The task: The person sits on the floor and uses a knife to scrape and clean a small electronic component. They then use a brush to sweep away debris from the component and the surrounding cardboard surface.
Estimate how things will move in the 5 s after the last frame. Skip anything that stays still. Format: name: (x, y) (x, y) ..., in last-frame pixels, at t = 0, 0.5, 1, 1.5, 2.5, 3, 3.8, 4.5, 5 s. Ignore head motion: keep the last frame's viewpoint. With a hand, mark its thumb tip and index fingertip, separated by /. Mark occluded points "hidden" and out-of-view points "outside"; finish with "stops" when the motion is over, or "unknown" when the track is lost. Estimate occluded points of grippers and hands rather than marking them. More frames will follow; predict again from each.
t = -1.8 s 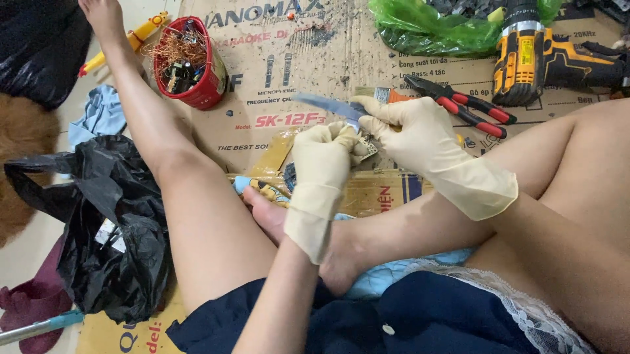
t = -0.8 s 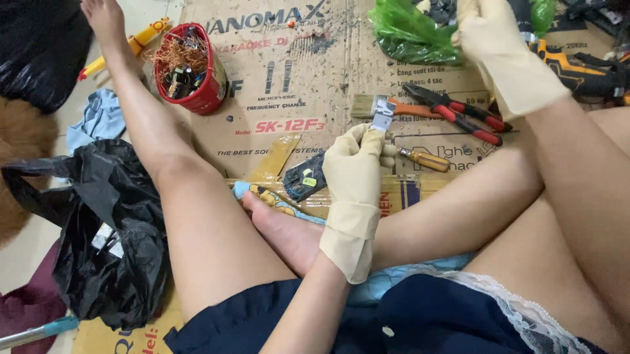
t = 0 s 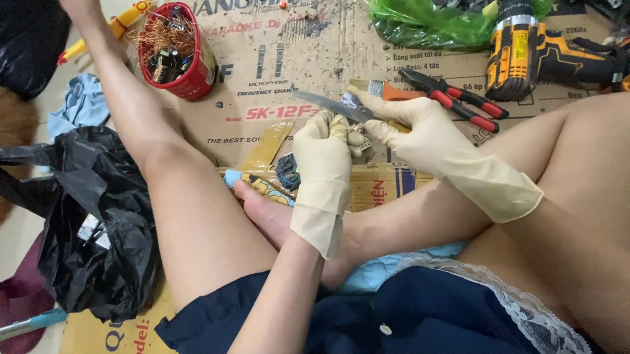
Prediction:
knife with yellow handle: (360, 113) (357, 113) (354, 115) (353, 119) (358, 108) (357, 110) (346, 114) (348, 117) (348, 125)
small silver metal piece: (351, 104) (346, 110) (347, 120) (349, 118) (352, 102) (350, 104) (337, 123) (343, 118) (340, 111)
left hand: (339, 118)/(347, 116) (340, 118)/(349, 121) (347, 121)/(355, 124) (346, 124)/(355, 127) (340, 106)/(346, 107) (338, 112)/(342, 109) (327, 129)/(333, 127) (332, 129)/(339, 129) (330, 125)/(338, 125)
right hand: (371, 129)/(353, 93) (365, 127)/(351, 96) (360, 127)/(349, 104) (365, 126)/(352, 102) (371, 126)/(355, 87) (370, 127)/(354, 97) (357, 126)/(346, 104) (356, 130)/(348, 99) (360, 142)/(350, 101)

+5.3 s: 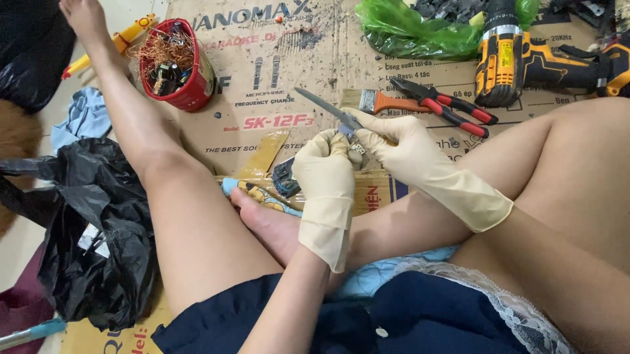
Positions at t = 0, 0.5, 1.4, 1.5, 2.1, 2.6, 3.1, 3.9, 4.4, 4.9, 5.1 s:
knife with yellow handle: (351, 123) (354, 123) (352, 137) (356, 128) (350, 129) (351, 136) (353, 128) (407, 103) (353, 128) (366, 116) (361, 126)
small silver metal piece: (345, 128) (351, 127) (350, 129) (352, 135) (351, 126) (350, 131) (351, 133) (333, 110) (348, 119) (360, 125) (360, 124)
left hand: (335, 140)/(344, 141) (333, 138)/(341, 139) (321, 129)/(330, 130) (324, 131)/(334, 132) (327, 141)/(337, 142) (336, 138)/(346, 140) (339, 142)/(350, 143) (330, 126)/(332, 120) (344, 130)/(348, 135) (356, 139)/(364, 140) (355, 138)/(365, 142)
right hand: (359, 135)/(348, 112) (363, 134)/(356, 112) (357, 149)/(347, 106) (360, 143)/(351, 112) (361, 141)/(350, 112) (357, 143)/(348, 118) (361, 137)/(354, 118) (389, 105)/(396, 73) (365, 135)/(352, 102) (377, 123)/(365, 104) (372, 129)/(362, 109)

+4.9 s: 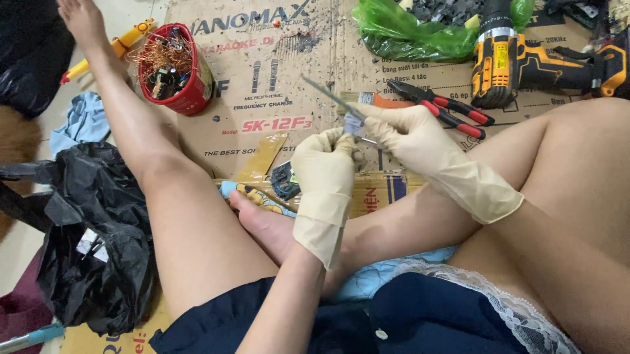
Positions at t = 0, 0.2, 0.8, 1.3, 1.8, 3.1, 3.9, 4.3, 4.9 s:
knife with yellow handle: (358, 115) (354, 126) (411, 102) (383, 123) (398, 128) (431, 52) (80, 206) (17, 203) (50, 199)
small silver metal piece: (352, 124) (353, 124) (193, 121) hidden hidden hidden hidden hidden hidden
left hand: (349, 138)/(357, 139) (348, 137)/(358, 141) (216, 144)/(219, 142) (103, 223)/(106, 218) (169, 134)/(163, 131) (376, 78)/(369, 80) (67, 234)/(86, 236) (42, 249)/(65, 253) (86, 233)/(105, 228)
right hand: (370, 122)/(358, 103) (365, 128)/(354, 108) (388, 109)/(395, 112) (363, 131)/(370, 101) (385, 140)/(389, 133) (413, 80)/(417, 77) (106, 213)/(115, 212) (41, 208)/(51, 210) (63, 197)/(72, 191)

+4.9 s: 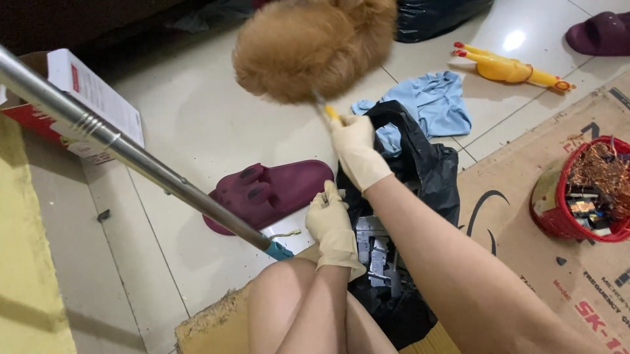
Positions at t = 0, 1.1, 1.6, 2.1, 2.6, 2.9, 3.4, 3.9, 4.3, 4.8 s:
knife with yellow handle: (327, 107) (324, 88) (322, 79) (394, 149) outside outside outside outside stops
left hand: (330, 184)/(342, 196) (346, 177)/(340, 186) (344, 176)/(342, 188) (346, 186)/(332, 190) (527, 260)/(505, 244) outside outside outside outside outside
right hand: (336, 118)/(340, 116) (334, 102)/(334, 105) (325, 95)/(328, 93) (413, 174)/(404, 168) outside outside outside outside outside outside

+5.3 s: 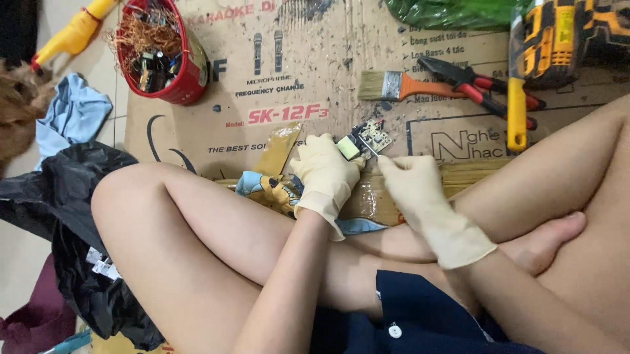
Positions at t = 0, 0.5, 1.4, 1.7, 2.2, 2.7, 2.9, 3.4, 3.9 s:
small circuit board: (352, 147) (361, 139) (363, 136) (362, 137) (364, 137) (364, 142) (363, 138) stops
screwdriver with amber handle: (382, 160) (404, 138) (399, 89) (393, 90) (394, 81) (390, 76) (392, 86) (390, 92) (426, 93)
right hand: (382, 158)/(384, 171) (401, 146)/(404, 141) (377, 90)/(386, 90) (380, 97)/(387, 96) (373, 98)/(379, 97) (372, 90)/(376, 91) (378, 99)/(383, 99) (370, 104)/(375, 102) (400, 109)/(409, 91)

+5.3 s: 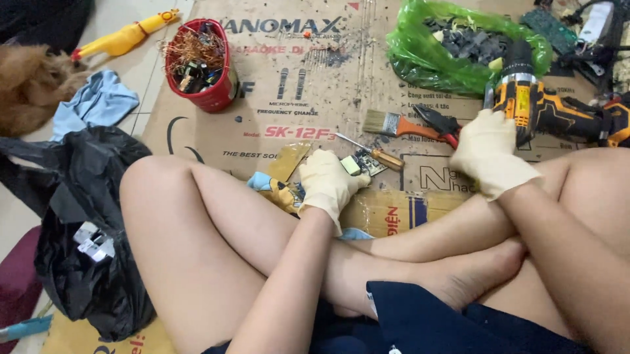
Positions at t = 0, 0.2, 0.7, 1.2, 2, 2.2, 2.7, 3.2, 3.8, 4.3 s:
small circuit board: (350, 166) (355, 168) (358, 167) (366, 186) (359, 188) (359, 186) (334, 156) (321, 126) (367, 123) (365, 110)
red and black pliers: (461, 136) (462, 137) (528, 79) (452, 112) (414, 171) (418, 170) (375, 165) (346, 196) (415, 179) (425, 184)
left hand: (364, 181)/(334, 173) (369, 190)/(330, 169) (371, 191)/(337, 170) (374, 205)/(347, 190) (365, 208)/(336, 190) (362, 199)/(337, 181) (338, 154)/(320, 150) (289, 117)/(295, 123) (323, 100)/(362, 147) (357, 72)/(370, 81)
right hand: (458, 149)/(476, 137) (456, 157)/(476, 135) (504, 108)/(523, 99) (437, 125)/(444, 129) (446, 179)/(448, 165) (458, 184)/(459, 173) (376, 166)/(394, 186) (363, 166)/(370, 207) (410, 194)/(426, 222) (418, 204)/(434, 212)

